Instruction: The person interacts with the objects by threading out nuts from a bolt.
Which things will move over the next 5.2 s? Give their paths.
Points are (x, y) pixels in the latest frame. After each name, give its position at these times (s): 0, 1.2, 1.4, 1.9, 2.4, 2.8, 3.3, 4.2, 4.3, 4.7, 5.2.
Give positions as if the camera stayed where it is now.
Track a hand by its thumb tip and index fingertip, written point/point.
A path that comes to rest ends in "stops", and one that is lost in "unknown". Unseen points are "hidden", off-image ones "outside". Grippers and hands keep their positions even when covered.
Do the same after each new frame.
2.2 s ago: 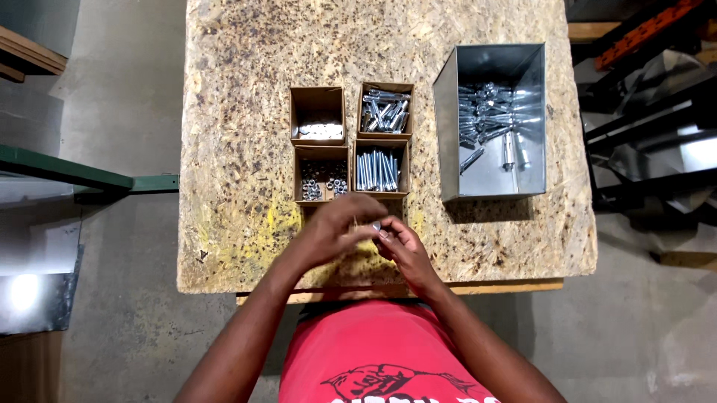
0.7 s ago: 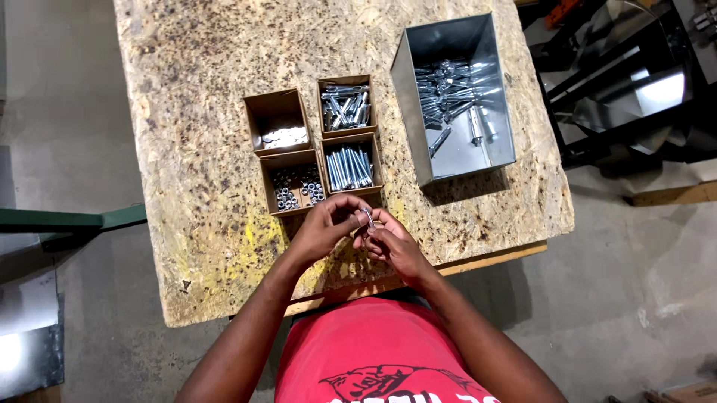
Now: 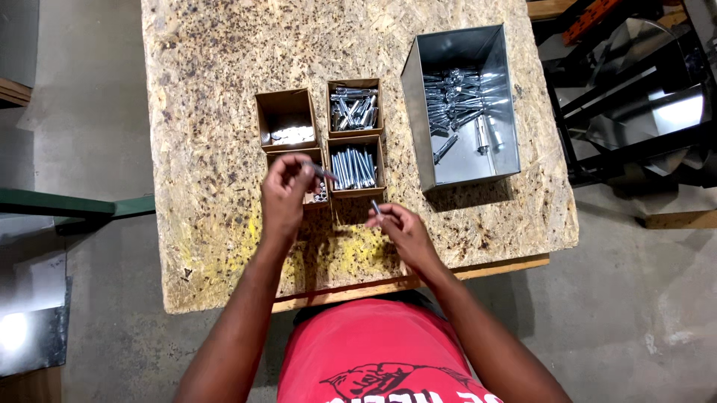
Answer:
steel anchor bolt: (445, 149) (445, 149) (445, 149) (439, 156) (405, 240) (383, 250) (353, 251) (331, 250) (327, 250) (331, 248) (335, 243)
small steel washer: hidden hidden hidden hidden hidden hidden (351, 250) (337, 248) (336, 248) (330, 247) (331, 241)
steel hex nut: hidden hidden hidden hidden hidden (381, 250) (348, 251) hidden hidden hidden hidden
left hand: (309, 168)/(309, 163) (361, 110)/(351, 103) (365, 121)/(360, 115) (397, 221)/(397, 222) (410, 241)/(408, 232) (382, 254)/(379, 256) (332, 245)/(339, 250) (324, 248)/(328, 243) (317, 248)/(321, 241) (306, 191)/(303, 185) (329, 252)/(336, 236)
right hand: (381, 216)/(372, 212) (415, 173)/(415, 158) (463, 151)/(457, 142) (441, 166)/(438, 158) (412, 242)/(406, 246) (388, 246)/(380, 255) (356, 251)/(348, 254) (334, 253)/(325, 254) (330, 256)/(321, 255) (337, 250)/(326, 251) (344, 243)/(334, 245)

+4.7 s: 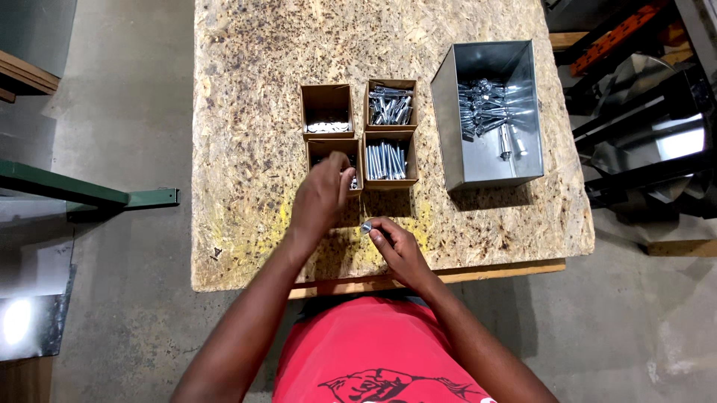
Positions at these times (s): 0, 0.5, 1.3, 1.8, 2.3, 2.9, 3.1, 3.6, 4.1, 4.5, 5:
steel anchor bolt: (367, 228) (372, 222) (393, 221) (398, 214) (420, 213) (427, 184) (420, 173) (391, 150) hidden hidden hidden
steel anchor bolt: (504, 140) (504, 140) (504, 140) (504, 140) (504, 140) (504, 140) (504, 140) (504, 140) (484, 164) (466, 186) (440, 218)
metal anchor sleeve: hidden hidden (390, 221) (392, 209) (373, 99) hidden hidden hidden hidden hidden hidden
left hand: (348, 172)/(345, 167) (370, 228)/(377, 214) (345, 129)/(340, 107) (389, 211)/(394, 199) (379, 105)/(371, 95) (373, 172)/(374, 165) (368, 205)/(369, 198) (379, 222)/(380, 214) (402, 225)/(405, 220) (416, 234)/(421, 227) (438, 221)/(440, 207)
right hand: (374, 230)/(362, 232) (380, 225)/(369, 227) (393, 228)/(381, 222) (399, 223)/(396, 213) (416, 227)/(412, 214) (421, 195)/(416, 187) (410, 177)/(408, 168) (382, 163)/(385, 150) (487, 149)/(501, 138) (483, 152)/(480, 155) (446, 218)/(434, 209)

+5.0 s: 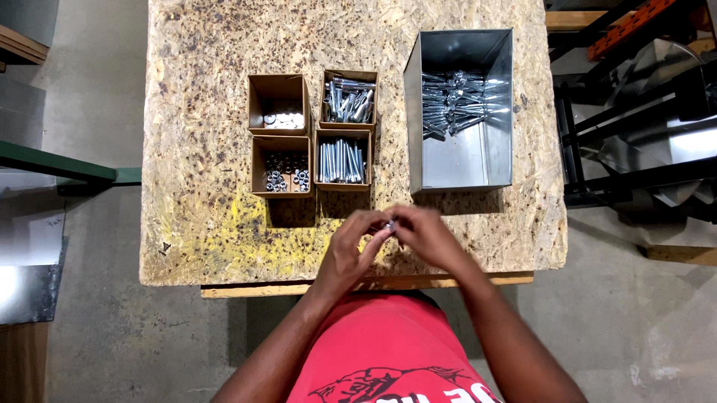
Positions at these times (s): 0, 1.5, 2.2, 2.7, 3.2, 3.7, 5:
steel anchor bolt: (391, 226) (323, 228) (318, 226) (320, 224) (322, 222) (324, 216) (337, 221)
steel hex nut: (390, 225) (323, 227) (317, 225) hidden hidden hidden hidden
left hand: (381, 233)/(385, 218) (315, 232)/(319, 214) (315, 219)/(314, 227) (319, 211)/(314, 207) (323, 221)/(322, 217) (301, 176)/(289, 167) (277, 117)/(267, 94)
right hand: (395, 227)/(384, 217) (327, 235)/(329, 241) (321, 235)/(323, 236) (321, 231)/(314, 227) (318, 227)/(310, 226) (322, 221)/(313, 217) (344, 222)/(328, 226)

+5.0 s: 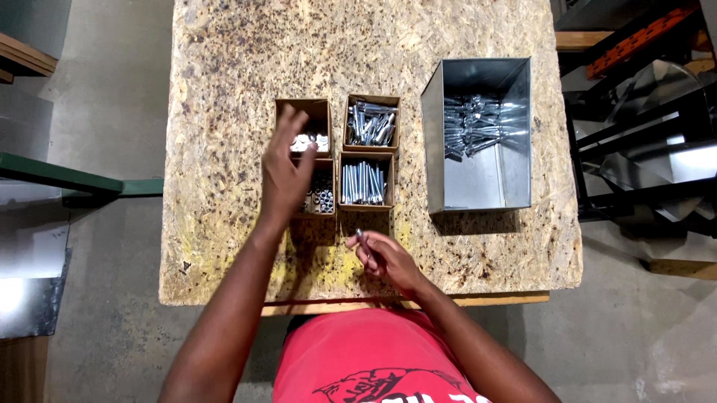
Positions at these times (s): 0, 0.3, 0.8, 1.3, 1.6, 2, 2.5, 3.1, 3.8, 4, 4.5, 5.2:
steel anchor bolt: (363, 242) (367, 235) (393, 242) (393, 238) (375, 195) hidden hidden hidden hidden hidden hidden hidden
steel anchor bolt: hidden hidden hidden hidden hidden (453, 157) (453, 157) (445, 146) (393, 238) (380, 243) (356, 236) (340, 233)
metal anchor sleeve: (362, 238) (363, 229) (371, 149) hidden hidden hidden hidden hidden hidden hidden hidden hidden
steel hex nut: hidden hidden hidden hidden hidden hidden hidden hidden (390, 239) (378, 237) (352, 235) (334, 231)
left hand: (309, 141)/(298, 118) (366, 231)/(367, 222) (367, 138)/(361, 135) (367, 114)/(361, 93) (326, 184)/(331, 174) (309, 204)/(315, 196) (309, 212)/(315, 204) (336, 230)/(341, 224) (386, 241)/(386, 224) (377, 245)/(376, 240) (346, 237)/(348, 228) (327, 227)/(330, 220)
right hand: (369, 243)/(351, 246) (375, 239)/(359, 235) (394, 242)/(384, 243) (395, 246)/(383, 245) (377, 203)/(376, 194) (356, 177)/(360, 171) (384, 171)/(379, 164) (441, 153)/(446, 146) (403, 232)/(385, 238) (383, 233)/(374, 255) (355, 227)/(351, 244) (345, 226)/(334, 240)

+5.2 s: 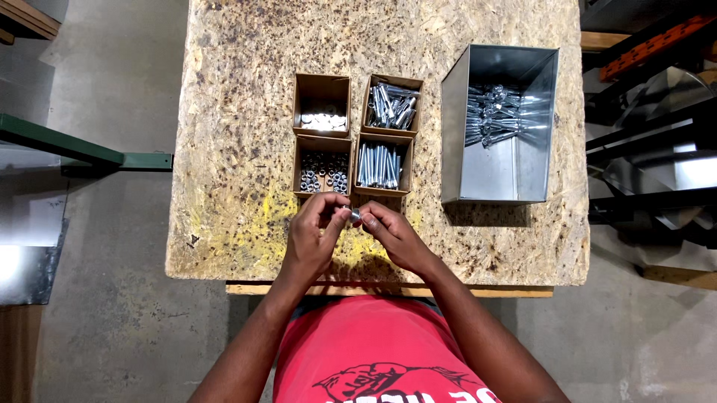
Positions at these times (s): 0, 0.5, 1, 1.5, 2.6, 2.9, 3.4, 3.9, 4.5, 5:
steel anchor bolt: (357, 216) (356, 220) (362, 223) (368, 231) (402, 228) (407, 233) (414, 197) hidden hidden hidden
metal anchor sleeve: hidden hidden hidden (368, 231) (388, 180) (377, 95) hidden hidden hidden hidden
steel hex nut: (351, 214) (320, 179) hidden hidden hidden hidden hidden hidden hidden hidden
left hand: (345, 210)/(348, 203) (321, 183)/(318, 170) (358, 226)/(362, 216) (353, 164)/(348, 156) (396, 165)/(394, 153) (388, 95)/(386, 85) (361, 174)/(363, 166) (358, 216)/(363, 210) (355, 219)/(362, 217) (366, 218)/(375, 218)
right hand: (364, 209)/(351, 224) (364, 216)/(352, 228) (363, 216)/(354, 227) (372, 223)/(360, 234) (411, 225)/(403, 221) (410, 238)/(399, 237) (411, 209)/(411, 204) (393, 162)/(399, 146) (424, 164)/(423, 160) (454, 176)/(449, 168)

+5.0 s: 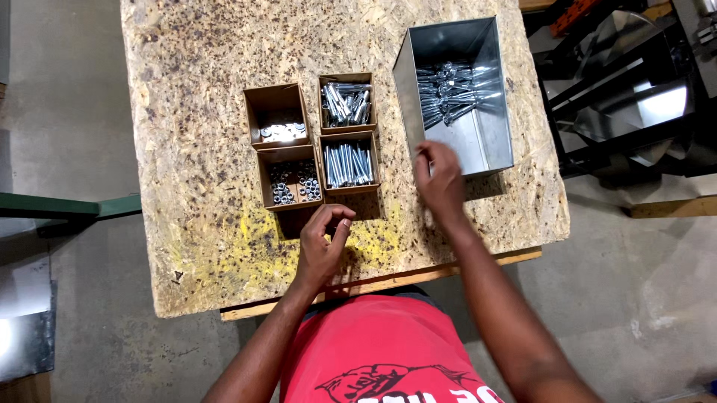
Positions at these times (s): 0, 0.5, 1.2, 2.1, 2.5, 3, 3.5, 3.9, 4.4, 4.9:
steel anchor bolt: hidden (451, 110) (422, 156) (385, 244) (380, 237) (374, 242) (368, 236) (359, 233) (351, 229) (344, 217)
steel hex nut: hidden hidden hidden (381, 244) (377, 238) (370, 237) (364, 236) (356, 234) hidden hidden
left hand: (343, 218)/(351, 216) (351, 231)/(358, 229) (370, 229)/(375, 221) (374, 236)/(361, 251) (371, 245)/(366, 240) (371, 249)/(377, 242) (364, 240)/(367, 231) (354, 220)/(349, 246) (345, 230)/(350, 219) (319, 208)/(325, 216)
right hand: (421, 159)/(416, 152) (450, 121)/(449, 97) (426, 154)/(414, 144) (386, 243)/(379, 256) (386, 233)/(376, 247) (376, 238)/(369, 251) (368, 237)/(358, 247) (364, 238)/(354, 245) (353, 225)/(338, 233) (350, 219)/(336, 224)

